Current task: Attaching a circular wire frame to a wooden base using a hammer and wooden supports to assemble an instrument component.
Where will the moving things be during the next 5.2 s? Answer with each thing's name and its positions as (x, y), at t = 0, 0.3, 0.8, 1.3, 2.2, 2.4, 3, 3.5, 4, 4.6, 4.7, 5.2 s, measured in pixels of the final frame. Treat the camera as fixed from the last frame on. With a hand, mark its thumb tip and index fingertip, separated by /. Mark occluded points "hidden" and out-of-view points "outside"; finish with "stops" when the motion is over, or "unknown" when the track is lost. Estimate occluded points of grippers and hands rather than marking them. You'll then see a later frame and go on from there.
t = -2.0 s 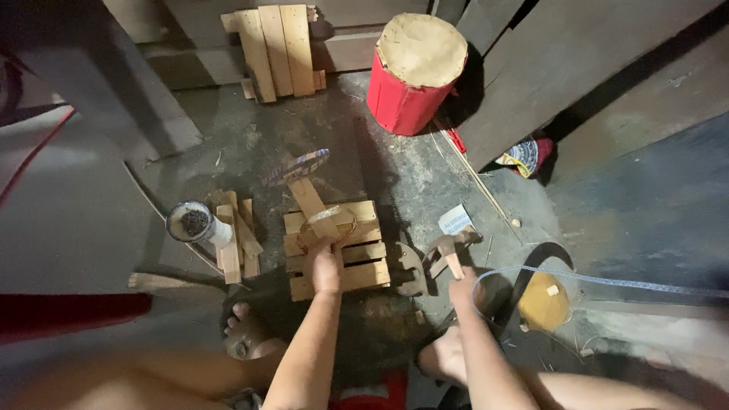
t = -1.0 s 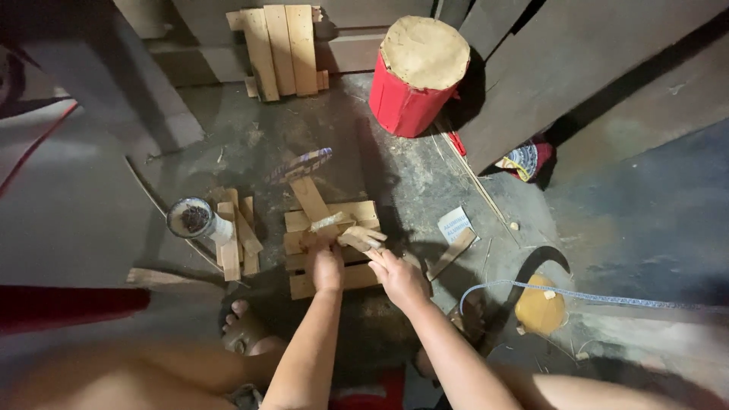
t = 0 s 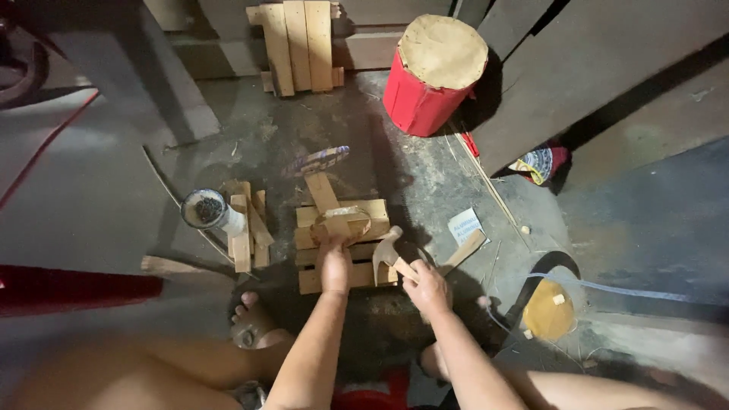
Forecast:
claw hammer with black grip: (419, 281) (423, 284) (423, 284) (423, 284) (423, 284) (423, 284) (423, 284) (426, 284) (441, 283) (410, 274) stops
left hand: (346, 244)/(347, 242) (347, 247)/(344, 242) (338, 258)/(332, 261) (339, 245)/(327, 238) (335, 252)/(332, 251) (349, 254)/(341, 254) (349, 250)/(342, 251) (350, 245)/(350, 248) (352, 251)/(344, 261) (348, 254)/(342, 264) stops
right hand: (406, 279)/(412, 270) (390, 244)/(397, 233) (365, 224)/(363, 218) (374, 224)/(372, 217) (369, 240)/(364, 236) (365, 241)/(366, 243) (365, 240)/(370, 244) (411, 260)/(425, 251) (427, 275)/(429, 264) (390, 268)/(398, 262) (393, 267)/(400, 261) (397, 266)/(403, 258)

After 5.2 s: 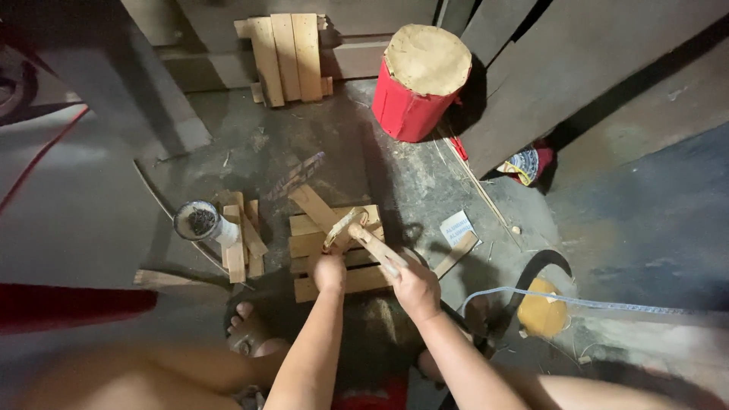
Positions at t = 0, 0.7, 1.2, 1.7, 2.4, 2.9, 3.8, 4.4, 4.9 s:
claw hammer with black grip: (404, 273) (410, 275) (448, 292) (449, 300) (449, 300) (448, 308) (406, 253) (436, 252) (421, 253)
wooden slat with two wrapped hoops: (318, 210) (321, 210) (324, 215) (327, 229) (327, 233) (323, 237) stops
left hand: (341, 257)/(338, 265) (338, 250)/(338, 262) (280, 221)/(256, 207) (304, 204)/(303, 223) (294, 228)/(288, 227) (377, 235)/(359, 226) (358, 234)/(355, 232) (344, 240)/(337, 219) (344, 237)/(337, 233)
right hand: (392, 269)/(397, 261) (390, 267)/(395, 267) (436, 287)/(443, 286) (376, 251)/(388, 240) (374, 246)/(385, 239) (434, 278)/(437, 280) (389, 245)/(397, 248) (418, 230)/(422, 244) (399, 234)/(403, 246)

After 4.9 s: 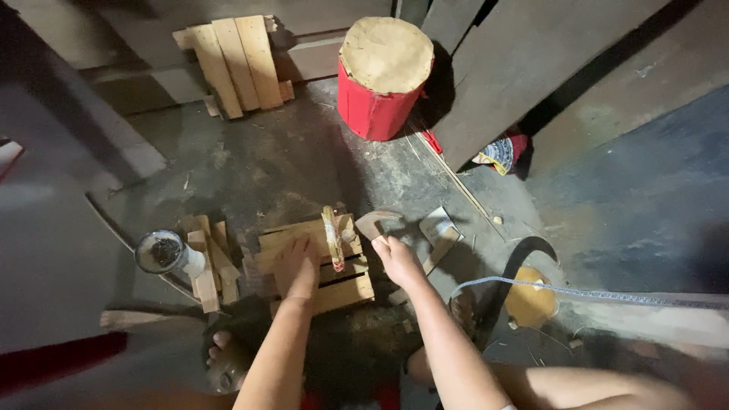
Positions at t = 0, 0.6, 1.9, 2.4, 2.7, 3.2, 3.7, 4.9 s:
claw hammer with black grip: (398, 262) (402, 267) (406, 282) (428, 293) (417, 297) (384, 274) (401, 265) (429, 280)
wooden slat with two wrapped hoops: (294, 252) (299, 250) (294, 251) (294, 250) (290, 253) (288, 253) (291, 252) (307, 239)
left hand: (319, 252)/(312, 248) (323, 258)/(315, 246) (316, 252)/(312, 243) (326, 264)/(322, 250) (315, 258)/(304, 246) (314, 254)/(302, 244) (311, 253)/(312, 241) (272, 259)/(270, 257)
right hand: (375, 243)/(382, 254) (389, 238)/(389, 254) (398, 251)/(399, 257) (417, 275)/(419, 273) (408, 275)/(410, 275) (368, 257)/(376, 261) (387, 253)/(395, 249) (418, 275)/(426, 261)

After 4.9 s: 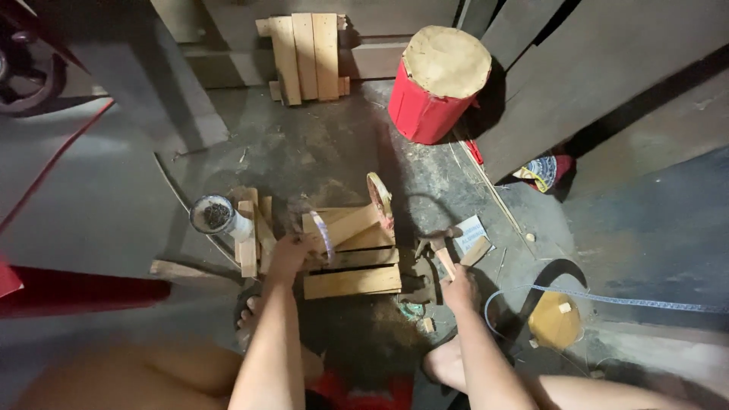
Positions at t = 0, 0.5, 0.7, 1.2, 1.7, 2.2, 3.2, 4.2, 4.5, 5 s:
single pale wooden slat: (247, 240) (247, 240) (247, 240) (247, 240) (243, 238) (256, 235) (414, 212) (361, 239) stops
left hand: (310, 241)/(306, 240) (323, 245)/(320, 248) (327, 246)/(315, 244) (315, 246)/(310, 246) (271, 257)/(261, 255) (270, 257)/(268, 259) (371, 222)/(377, 210) (315, 242)/(303, 237) (313, 244)/(306, 241) (319, 245)/(312, 245)
right hand: (446, 278)/(455, 266) (447, 282)/(456, 269) (446, 282)/(456, 268) (446, 284)/(456, 270) (446, 283)/(456, 270) (445, 282)/(457, 268) (403, 224)/(398, 221) (369, 243)/(369, 242) (371, 240)/(373, 237) (366, 245)/(369, 243)

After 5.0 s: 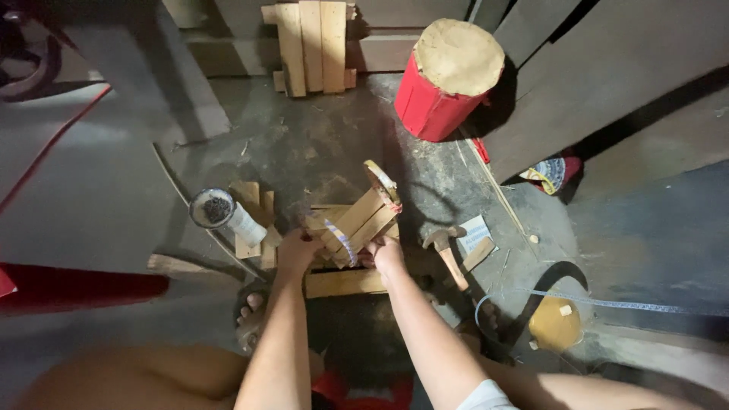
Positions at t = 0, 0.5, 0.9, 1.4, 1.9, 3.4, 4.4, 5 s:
single pale wooden slat: (364, 233) (373, 245) (411, 238) (358, 234) (305, 296) (326, 272) (450, 201) (452, 208)
bunch of wooden slats: (248, 219) (248, 219) (248, 219) (248, 219) (238, 219) (256, 190) (440, 190) (444, 198)
left hand: (320, 239)/(312, 239) (317, 258)/(313, 255) (279, 244)/(283, 254) (254, 263)/(258, 271) (244, 254)/(238, 259) (271, 218)/(281, 210) (420, 221)/(417, 210) (409, 226)/(411, 220)
right hand: (367, 240)/(370, 238) (379, 248)/(377, 248) (412, 243)/(417, 244) (363, 243)/(365, 235) (321, 303)/(323, 295) (341, 280)/(338, 273) (439, 213)/(453, 208) (442, 215)/(458, 204)

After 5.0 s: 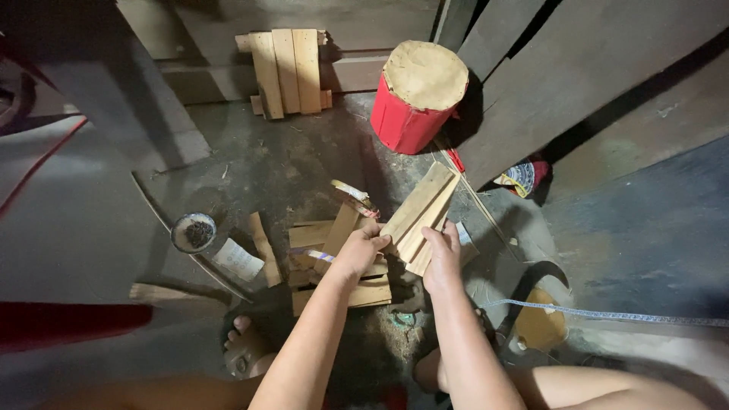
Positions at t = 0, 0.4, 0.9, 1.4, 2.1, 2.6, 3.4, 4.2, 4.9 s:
claw hammer with black grip: (443, 290) (443, 290) (443, 290) (443, 290) (443, 290) (443, 290) (452, 301) (462, 220) (439, 185)
wooden slat with two wrapped hoops: (342, 229) (342, 229) (342, 229) (341, 230) (340, 231) (339, 232) (312, 203) (287, 197) (317, 175)
bunch of wooden slats: (419, 210) (430, 215) (400, 248) (344, 231) (249, 252) (261, 273) stops
left hand: (389, 238)/(392, 232) (396, 239)/(392, 231) (262, 201)/(256, 197) (351, 222)/(346, 201) (255, 242)/(234, 248) (323, 222)/(337, 237) (295, 196)/(322, 200) (281, 194)/(305, 198) (320, 190)/(323, 186)
right hand: (419, 226)/(434, 214) (419, 226)/(438, 222) (395, 247)/(412, 244) (343, 257)/(360, 225) (365, 250)/(358, 256) (386, 242)/(374, 236) (449, 299)/(438, 292) (457, 199)/(446, 206) (431, 168)/(417, 175)

